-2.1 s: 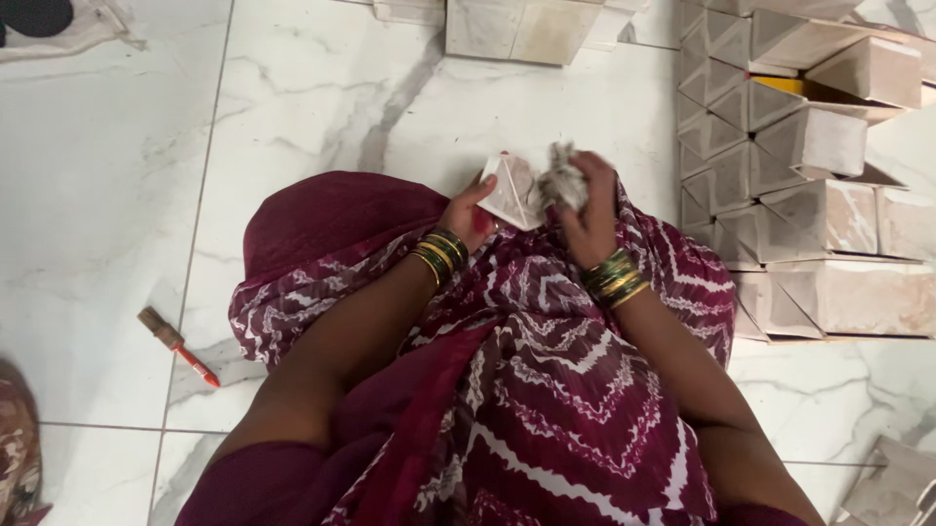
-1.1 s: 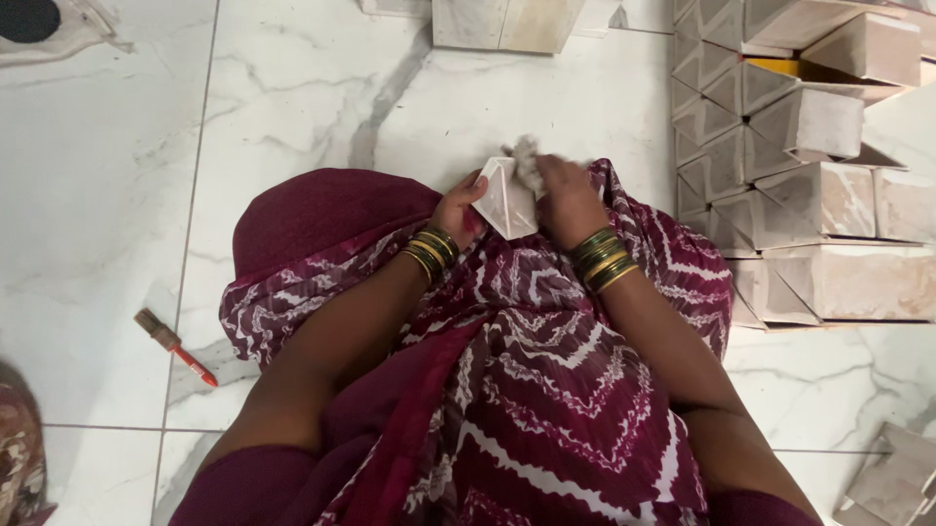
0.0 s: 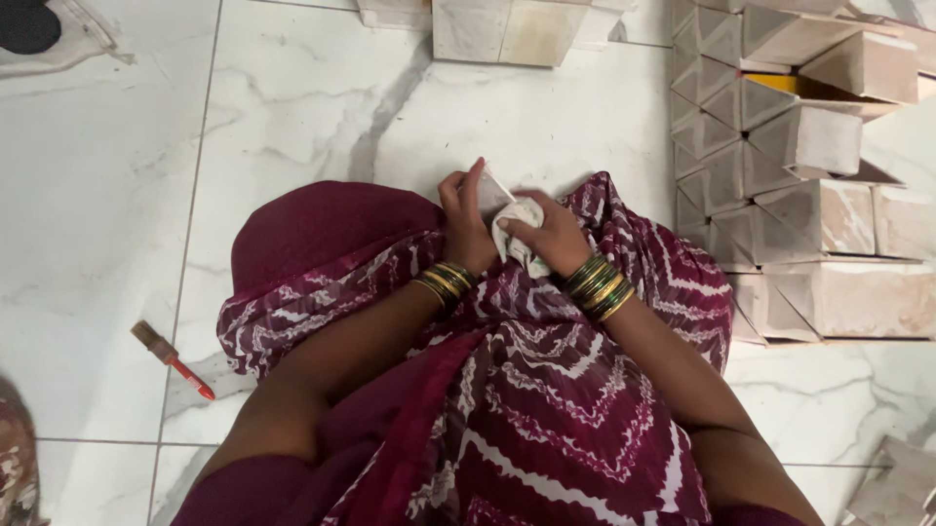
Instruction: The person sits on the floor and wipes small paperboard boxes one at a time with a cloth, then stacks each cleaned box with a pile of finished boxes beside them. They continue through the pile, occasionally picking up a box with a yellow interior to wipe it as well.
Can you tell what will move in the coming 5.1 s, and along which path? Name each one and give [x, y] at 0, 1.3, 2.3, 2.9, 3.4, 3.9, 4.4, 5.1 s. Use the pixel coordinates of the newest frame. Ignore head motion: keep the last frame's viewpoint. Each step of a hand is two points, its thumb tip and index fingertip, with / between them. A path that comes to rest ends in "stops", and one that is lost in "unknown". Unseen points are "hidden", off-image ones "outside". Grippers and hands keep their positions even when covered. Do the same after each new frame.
crumpled off-white cloth: [519, 234] [500, 88] [746, 127] [855, 139] [863, 75] [601, 178] [554, 180] [515, 179]
small beige triangular paperboard box: [496, 193] [470, 80] stops
small beige triangular paperboard box: [864, 66] [864, 66] [864, 66] [866, 62] [870, 32] [512, 182] [519, 208] [500, 198]
left hand: [512, 211]/[478, 156] [503, 218]/[491, 176] [500, 212]/[502, 186] [503, 211]/[505, 190] [494, 201]/[502, 188] [474, 171]/[496, 177] [500, 189]/[508, 190] [528, 225]/[498, 154]
right hand: [505, 225]/[512, 200] [498, 91]/[508, 48] [717, 125]/[748, 120] [835, 65]/[929, 48] [799, 72]/[892, 39] [567, 174]/[578, 150] [559, 180]/[557, 163] [531, 216]/[523, 187]

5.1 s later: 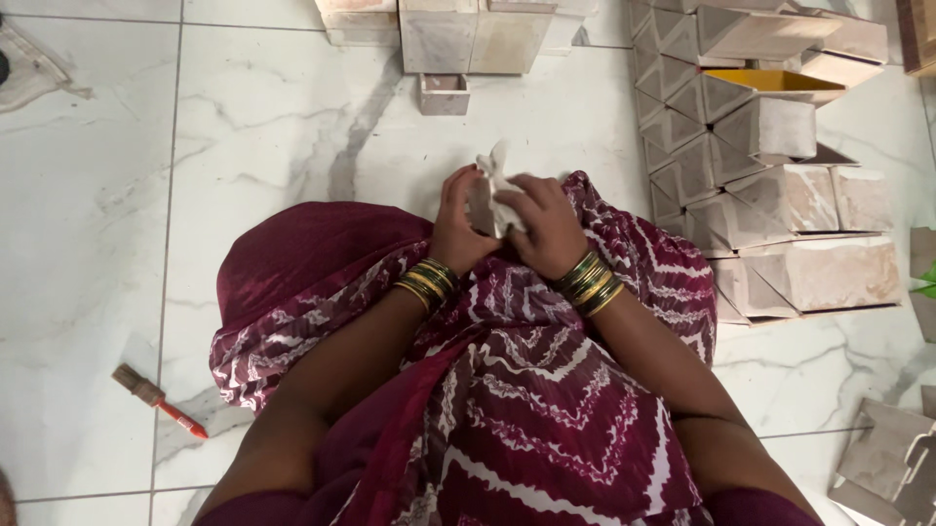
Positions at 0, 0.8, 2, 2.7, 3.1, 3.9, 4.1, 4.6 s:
crumpled off-white cloth: [497, 187] [538, 242] [529, 189] [510, 146] [508, 143] [550, 138] [752, 83] [781, 109]
small beige triangular paperboard box: [484, 206] [488, 218] [505, 138] [487, 93] stops
small pale triangular paperboard box: [768, 129] [768, 129] [768, 129] [768, 129] [768, 129] [768, 129] [768, 129] [799, 114]
left hand: [513, 230]/[478, 163] [496, 235]/[463, 152] [477, 217]/[445, 176] [484, 218]/[459, 173] [484, 220]/[462, 175] [474, 216]/[456, 175] [475, 215]/[459, 176] [477, 204]/[470, 176]
right hand: [516, 222]/[506, 193] [538, 242]/[527, 228] [528, 148]/[524, 142] [504, 92]/[504, 85] [502, 90]/[503, 73] [537, 134]/[557, 130] [725, 87]/[768, 69] [733, 123]/[812, 88]

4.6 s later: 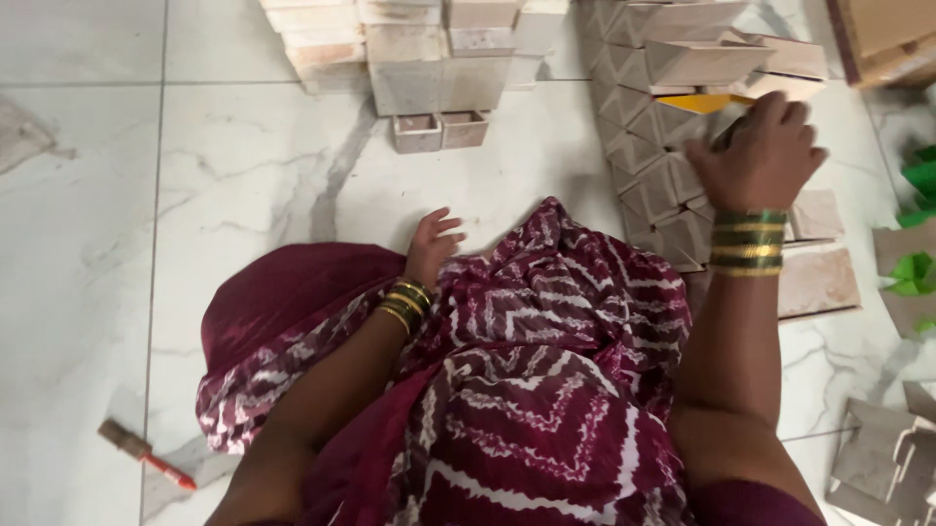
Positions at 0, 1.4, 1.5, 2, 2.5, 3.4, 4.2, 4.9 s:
crumpled off-white cloth: [727, 131] [520, 228] [496, 240] [495, 253] [492, 257] [529, 172] [523, 166] [510, 160]
small beige triangular paperboard box: [417, 133] [417, 133] [417, 133] [417, 133] [417, 133] [417, 133] [417, 133] [397, 137]
small beige triangular paperboard box: [464, 129] [464, 129] [464, 129] [464, 129] [464, 129] [464, 129] [464, 129] [443, 132]
small pale triangular paperboard box: [744, 134] [490, 230] [472, 226] [446, 222] [466, 214] [508, 129] [503, 123] [485, 126]
left hand: [455, 235]/[448, 209] [460, 225]/[472, 222] [461, 225]/[472, 223] [437, 219]/[428, 211] [434, 224]/[447, 222] [451, 227]/[469, 227] [453, 228]/[475, 229] [456, 230]/[476, 231]
right hand: [685, 146]/[752, 111] [525, 225]/[513, 207] [501, 237]/[486, 214] [504, 256]/[489, 251] [488, 233]/[485, 224] [529, 131]/[525, 122] [521, 128]/[518, 120] [506, 128]/[503, 124]

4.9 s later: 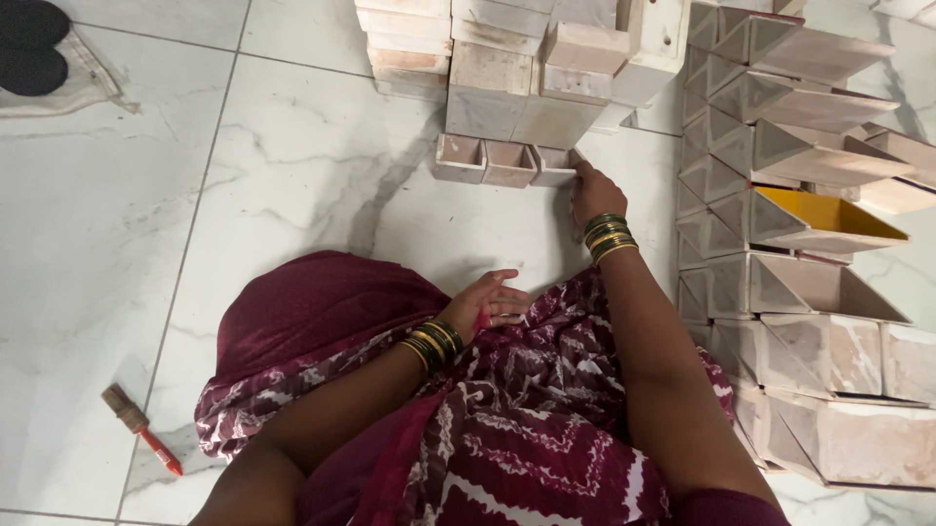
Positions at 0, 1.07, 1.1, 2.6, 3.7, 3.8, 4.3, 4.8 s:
crumpled off-white cloth: [572, 207] [542, 192] [542, 192] hidden [544, 208] [536, 219] [711, 237] outside
left hand: [498, 273]/[518, 275] [503, 278]/[521, 276] [503, 278]/[521, 276] [517, 283]/[531, 281] [510, 280]/[525, 280] [505, 277]/[520, 279] stops
right hand: [577, 175]/[574, 168] [538, 182]/[546, 160] [538, 180]/[546, 160] [474, 194]/[460, 164] [519, 250]/[528, 208] [514, 259]/[519, 221] [698, 229]/[719, 229] [914, 314]/outside

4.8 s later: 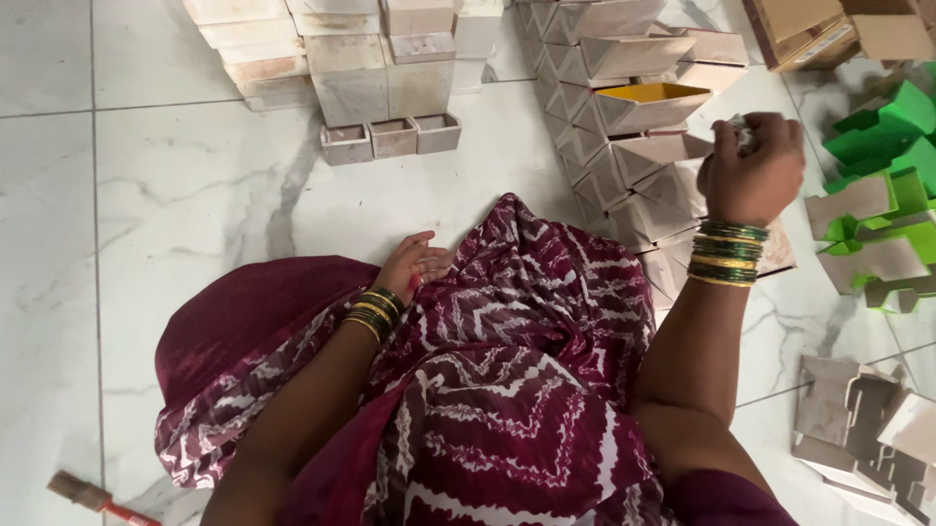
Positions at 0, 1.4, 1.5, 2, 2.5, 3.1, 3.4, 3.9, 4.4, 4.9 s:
crumpled off-white cloth: [740, 137] [687, 166] [689, 166] [698, 147] [414, 245] [486, 251] [480, 267] [452, 221] [472, 264] [492, 239]
small triangular box with pink streaks: [680, 190] [687, 188] [686, 188] [710, 157] [421, 259] [449, 237] [449, 252] [438, 247] [427, 264] [465, 199]
left hand: [422, 243]/[432, 236] [426, 245]/[434, 237] [423, 245]/[433, 237] [425, 245]/[434, 236] [401, 236]/[424, 231] [409, 220]/[414, 236] [418, 227]/[436, 239] [410, 230]/[427, 227] [403, 232]/[451, 250] [411, 237]/[441, 245]
right hand: [723, 135]/[746, 130] [651, 189]/[695, 165] [645, 190]/[695, 162] [675, 168]/[709, 139] [416, 283]/[398, 247] [479, 215]/[468, 228] [467, 235]/[452, 243] [452, 264]/[444, 250] [453, 297]/[432, 216] [474, 223]/[492, 167]

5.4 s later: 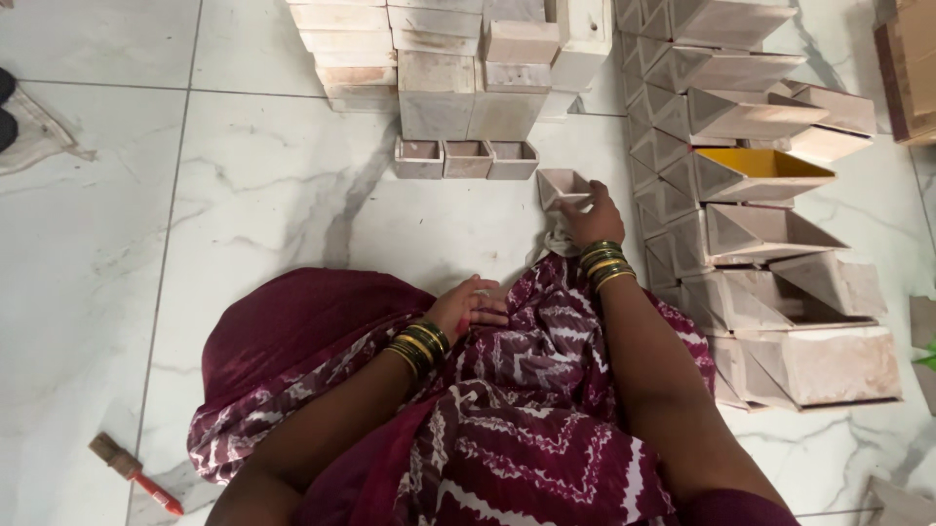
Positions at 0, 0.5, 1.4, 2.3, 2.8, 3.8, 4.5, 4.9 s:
crumpled off-white cloth: [560, 234] [558, 216] [552, 203] [551, 204] [573, 189] [858, 238] outside [493, 257]
small triangular box with pink streaks: [565, 190] [560, 164] [554, 157] stops
small beige triangular paperboard box: [837, 285] [837, 285] [837, 285] [837, 285] [837, 285] [817, 274] [915, 239] [493, 264]
left hand: [476, 275]/[500, 287] [474, 278]/[494, 289] [479, 277]/[496, 287] [480, 277]/[496, 288] [478, 280]/[497, 288] [481, 277]/[498, 277] [482, 274]/[497, 272] [455, 251]/[485, 252]
right hand: [555, 201]/[594, 180] [574, 179]/[576, 162] [572, 168]/[573, 141] [569, 170]/[572, 143] [558, 198]/[585, 168] [835, 228]/[866, 220] [871, 252]/outside [492, 284]/[513, 240]

